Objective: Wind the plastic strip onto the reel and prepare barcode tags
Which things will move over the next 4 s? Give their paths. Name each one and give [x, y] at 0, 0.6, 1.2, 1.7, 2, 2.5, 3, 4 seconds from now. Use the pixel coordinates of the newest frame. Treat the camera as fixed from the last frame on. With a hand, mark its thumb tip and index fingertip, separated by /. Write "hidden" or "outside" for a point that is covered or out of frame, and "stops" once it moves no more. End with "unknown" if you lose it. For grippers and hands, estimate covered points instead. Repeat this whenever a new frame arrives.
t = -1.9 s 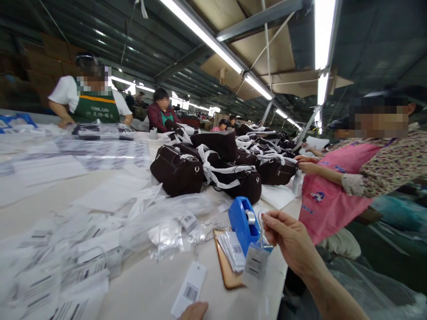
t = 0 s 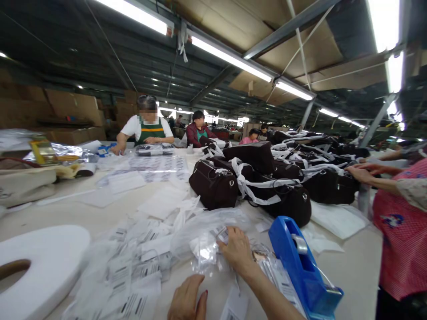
small clear plastic sleeve: hidden hidden hidden hidden hidden hidden [212, 261] [243, 315]
left hand: [201, 288]/[203, 277] [203, 269]/[205, 257] [198, 266]/[202, 253] [204, 267]/[208, 256] [204, 269]/[206, 260] [204, 268]/[207, 261] [201, 261]/[204, 268] outside
right hand: [223, 241]/[225, 231] [230, 244]/[230, 235] [245, 278]/[243, 284] [240, 252]/[237, 250] [224, 241]/[227, 235] [226, 243]/[227, 238] [224, 259]/[217, 254] [252, 305]/[248, 311]

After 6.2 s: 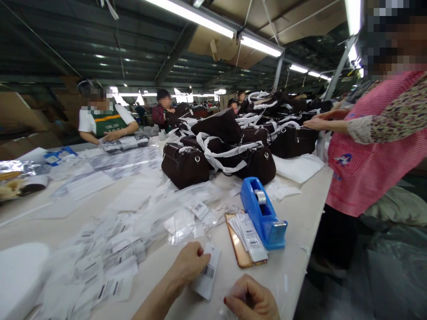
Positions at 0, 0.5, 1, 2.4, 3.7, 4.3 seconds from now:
white barcode tag with string: [207, 271] [207, 257] [210, 258] [198, 261] [204, 262] [209, 266]
small clear plastic sleeve: hidden [228, 312] [228, 312] outside [218, 319] [220, 316]
left hand: [206, 255]/[203, 260] [196, 262]/[204, 261] [194, 271]/[207, 269] [189, 259]/[189, 256] [197, 258]/[196, 258] [201, 263]/[199, 263]

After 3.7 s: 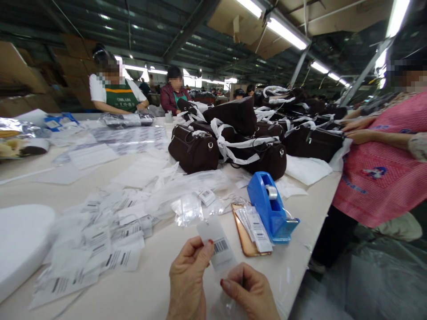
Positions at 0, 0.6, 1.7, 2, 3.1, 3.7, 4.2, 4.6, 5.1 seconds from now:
white barcode tag with string: [218, 245] [219, 250] [217, 277] [217, 278] [219, 294] [221, 293] [221, 293] [222, 288] [219, 289]
left hand: [216, 242]/[212, 241] [217, 246]/[214, 246] [218, 243]/[214, 245] [214, 245]/[208, 243] [217, 250]/[213, 250] [213, 254]/[210, 254] [212, 256]/[209, 254] [221, 270]/[214, 275] [214, 269]/[209, 280]
right hand: [224, 280]/[235, 290] [223, 279]/[225, 287] [221, 280]/[229, 294] [221, 283]/[229, 297] [215, 270]/[225, 282] [219, 268]/[225, 280] [220, 267]/[225, 278] [222, 264]/[227, 275] [227, 261]/[228, 269]

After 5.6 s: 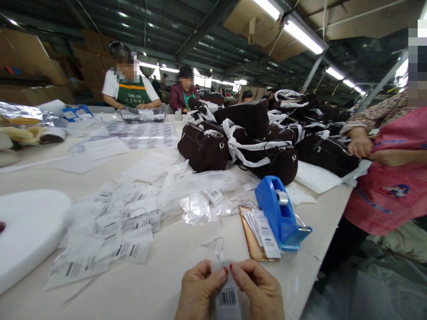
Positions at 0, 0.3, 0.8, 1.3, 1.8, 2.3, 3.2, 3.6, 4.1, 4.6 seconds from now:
white barcode tag with string: [226, 293] [222, 291] [221, 291] [223, 293] [221, 294] [218, 292] [219, 298] [222, 299] stops
small clear plastic sleeve: [238, 299] [237, 298] [235, 297] [234, 297] [232, 298] [230, 298] [232, 296] [233, 301] [231, 298] [229, 300]
left hand: [230, 270]/[224, 274] [226, 268]/[222, 271] [225, 267]/[221, 272] [226, 263]/[224, 271] [230, 274]/[228, 271] [224, 271]/[225, 273] [230, 278]/[225, 281] [233, 280]/[232, 278] [230, 289]/[234, 281] [225, 293]/[233, 286]
right hand: [233, 267]/[233, 276] [232, 266]/[236, 262] [230, 267]/[231, 264] [233, 267]/[232, 272] [232, 267]/[231, 277] [226, 268]/[225, 274] [229, 275]/[234, 279] [230, 279]/[231, 281] [230, 287]/[233, 279] [230, 292]/[232, 284]

